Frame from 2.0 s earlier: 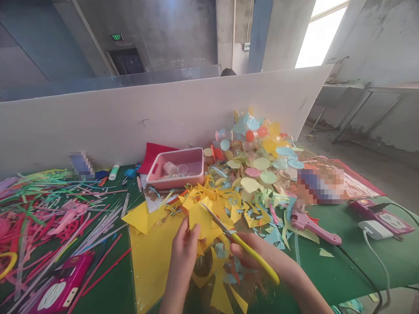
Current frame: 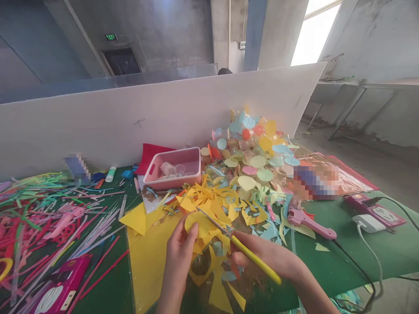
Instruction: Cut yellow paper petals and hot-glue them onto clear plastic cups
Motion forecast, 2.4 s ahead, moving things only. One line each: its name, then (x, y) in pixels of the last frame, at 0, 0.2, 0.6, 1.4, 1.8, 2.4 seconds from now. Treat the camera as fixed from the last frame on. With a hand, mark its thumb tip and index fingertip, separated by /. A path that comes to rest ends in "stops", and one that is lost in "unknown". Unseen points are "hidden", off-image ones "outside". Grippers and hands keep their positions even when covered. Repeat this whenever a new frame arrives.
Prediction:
yellow-handled scissors: (238, 244) (238, 242) (235, 234) (229, 244) (228, 232) (224, 248)
yellow paper piece: (198, 224) (197, 224) (197, 224) (191, 222) (188, 220) (185, 220)
left hand: (197, 220)/(195, 213) (198, 220)/(194, 213) (197, 220)/(193, 213) (192, 220)/(185, 215) (196, 219)/(185, 214) (192, 216)/(178, 216)
right hand: (227, 259)/(235, 259) (225, 249)/(242, 258) (220, 235)/(241, 250) (213, 250)/(233, 257) (215, 239)/(234, 246) (215, 260)/(226, 259)

